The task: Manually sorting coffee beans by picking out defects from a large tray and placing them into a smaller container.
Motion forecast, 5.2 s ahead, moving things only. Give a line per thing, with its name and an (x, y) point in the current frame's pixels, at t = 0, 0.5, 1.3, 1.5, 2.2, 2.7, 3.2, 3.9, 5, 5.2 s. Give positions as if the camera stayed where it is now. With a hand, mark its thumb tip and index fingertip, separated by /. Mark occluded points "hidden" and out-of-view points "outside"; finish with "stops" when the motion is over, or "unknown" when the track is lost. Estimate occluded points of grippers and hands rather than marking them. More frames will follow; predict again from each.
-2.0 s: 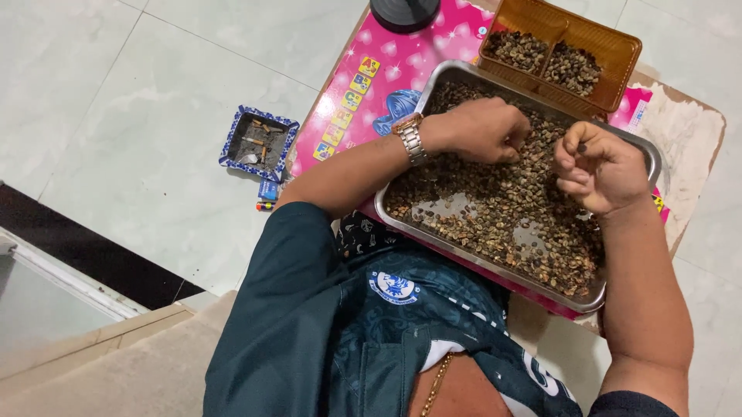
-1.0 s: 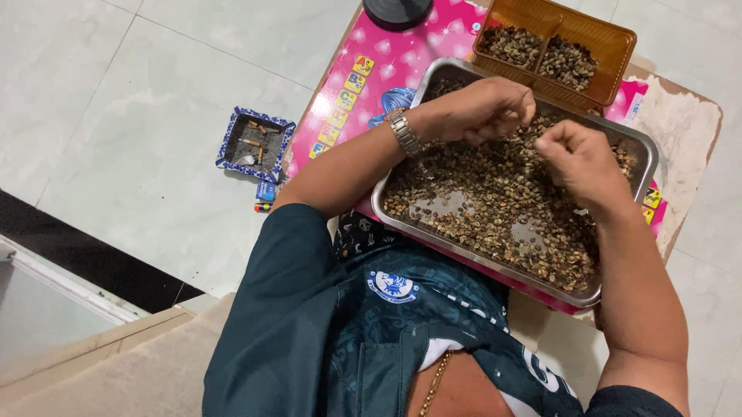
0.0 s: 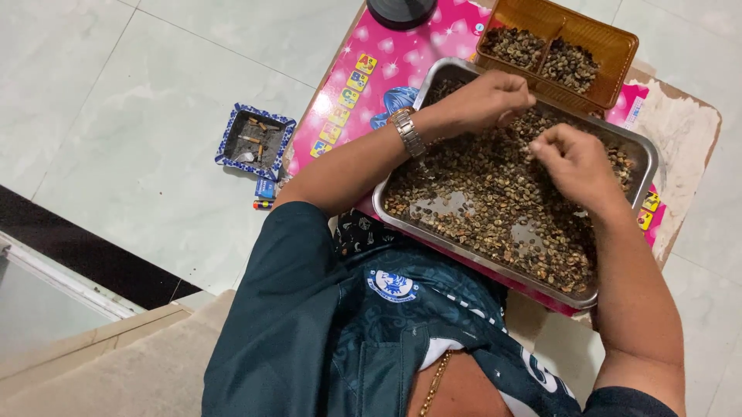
left hand: (531, 103)/(516, 115) (492, 132)/(494, 141) (534, 99)/(517, 112) (516, 142)/(508, 141) (532, 126)/(515, 132) (536, 131)/(515, 139) (499, 140)/(494, 148) (518, 131)/(516, 137) (507, 141)/(496, 150) (533, 128)/(514, 136)
right hand: (537, 150)/(538, 153) (541, 147)/(541, 151) (537, 154)/(544, 138) (534, 157)/(540, 137) (551, 136)/(553, 149) (559, 132)/(560, 151) (569, 138)/(559, 128) (538, 150)/(536, 151) (523, 171)/(522, 154) (533, 163)/(526, 156)

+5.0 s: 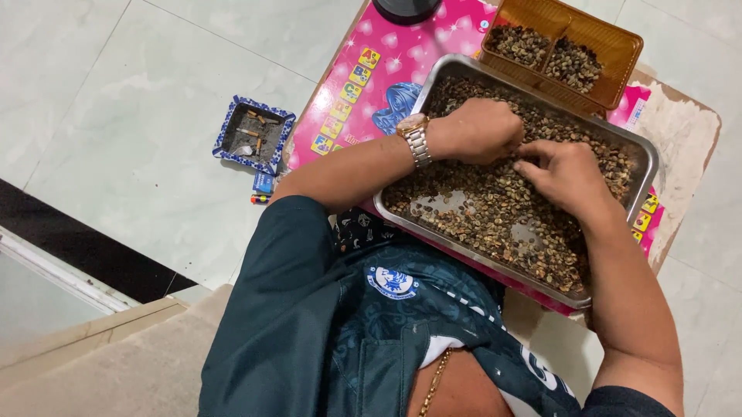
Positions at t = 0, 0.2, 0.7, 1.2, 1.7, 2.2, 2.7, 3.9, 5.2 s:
left hand: (508, 140)/(496, 149) (534, 128)/(515, 136) (547, 128)/(519, 134) (598, 40)/(618, 23) (505, 151)/(506, 149) (505, 150)/(506, 147) (500, 157)/(495, 132) (494, 147)/(494, 150) (524, 136)/(510, 135)
right hand: (524, 170)/(523, 153) (534, 163)/(527, 155) (524, 163)/(522, 144) (527, 161)/(527, 154) (554, 119)/(556, 121) (604, 28)/(606, 4) (509, 165)/(521, 135) (521, 156)/(521, 152) (527, 158)/(527, 153)

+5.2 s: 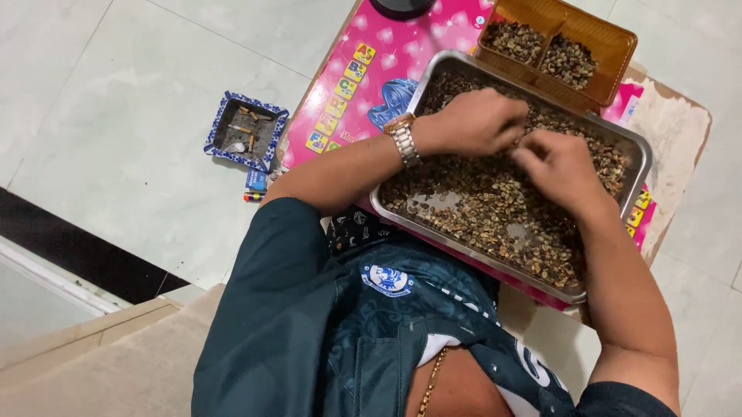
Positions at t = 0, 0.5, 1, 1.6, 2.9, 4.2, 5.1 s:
left hand: (521, 134)/(506, 133) (535, 118)/(497, 128) (483, 132)/(499, 117) (501, 151)/(497, 150) (556, 69)/(543, 55) (484, 146)/(480, 142) (480, 165)/(476, 159)
right hand: (523, 156)/(523, 152) (526, 131)/(528, 141) (508, 157)/(513, 151) (535, 143)/(528, 135) (533, 141)/(539, 139) (511, 158)/(520, 151) (509, 171)/(509, 168)

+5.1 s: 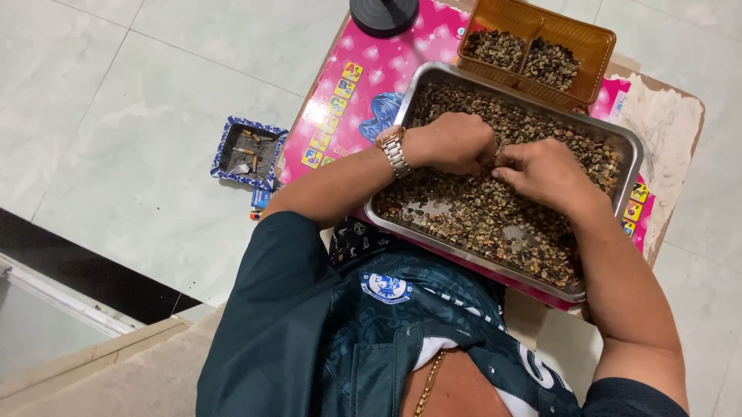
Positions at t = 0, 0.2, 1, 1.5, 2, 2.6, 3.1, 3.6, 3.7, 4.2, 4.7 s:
left hand: (475, 170)/(471, 164) (492, 152)/(485, 156) (482, 163)/(474, 164) (482, 161)/(484, 161) (508, 139)/(506, 138) (497, 141)/(494, 142) (497, 106)/(495, 118) (472, 158)/(470, 155) (471, 154)/(468, 151) (498, 156)/(491, 148) (495, 142)/(488, 146)
right hand: (504, 173)/(504, 170) (514, 156)/(511, 155) (505, 172)/(504, 169) (537, 133)/(540, 141) (509, 175)/(511, 160) (533, 132)/(530, 142) (501, 171)/(502, 160) (511, 157)/(510, 152) (510, 162)/(510, 157) (509, 163)/(510, 147) (507, 165)/(509, 162)

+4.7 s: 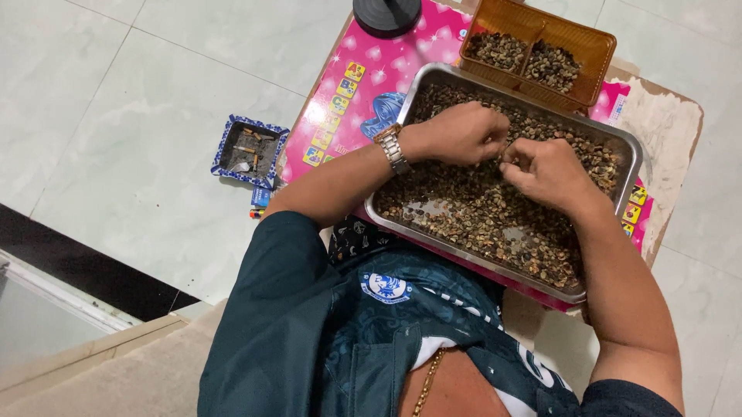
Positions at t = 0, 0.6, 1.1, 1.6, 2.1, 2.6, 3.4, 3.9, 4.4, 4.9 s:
left hand: (497, 146)/(490, 149) (511, 138)/(477, 148) (508, 154)/(486, 157) (499, 144)/(487, 148) (510, 125)/(503, 128) (596, 16)/(563, 38) (479, 163)/(480, 160) (493, 135)/(490, 137) (485, 160)/(477, 151) (498, 128)/(496, 125)
right hand: (509, 169)/(511, 166) (519, 158)/(519, 165) (580, 42)/(583, 46) (512, 147)/(509, 133) (503, 172)/(510, 153) (498, 178)/(505, 151) (507, 168)/(509, 157) (517, 143)/(510, 139) (523, 141)/(515, 133) (522, 137)/(521, 136)

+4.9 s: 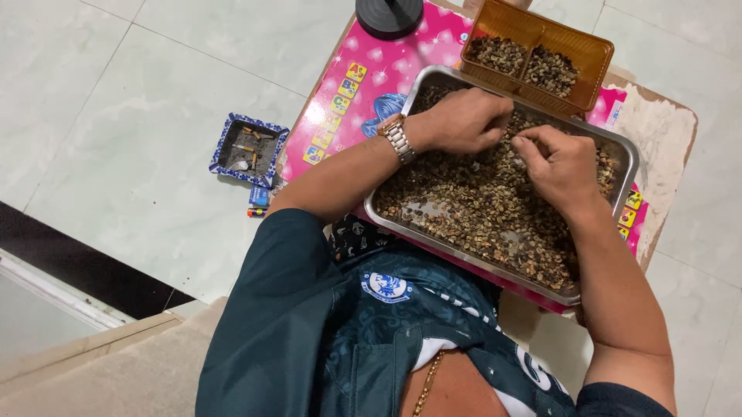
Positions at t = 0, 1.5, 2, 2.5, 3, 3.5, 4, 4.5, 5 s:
left hand: (497, 129)/(495, 126) (490, 129)/(494, 118) (492, 135)/(486, 134) (499, 139)/(491, 134) (491, 138)/(491, 140) (489, 136)/(489, 140) (478, 146)/(481, 140) (496, 120)/(494, 120) (482, 143)/(479, 130)
right hand: (521, 138)/(520, 137) (520, 142)/(527, 146) (515, 157)/(515, 151) (518, 155)/(510, 144) (556, 115)/(543, 110) (536, 97)/(528, 103) (505, 164)/(515, 148) (519, 141)/(515, 130) (506, 158)/(518, 135)

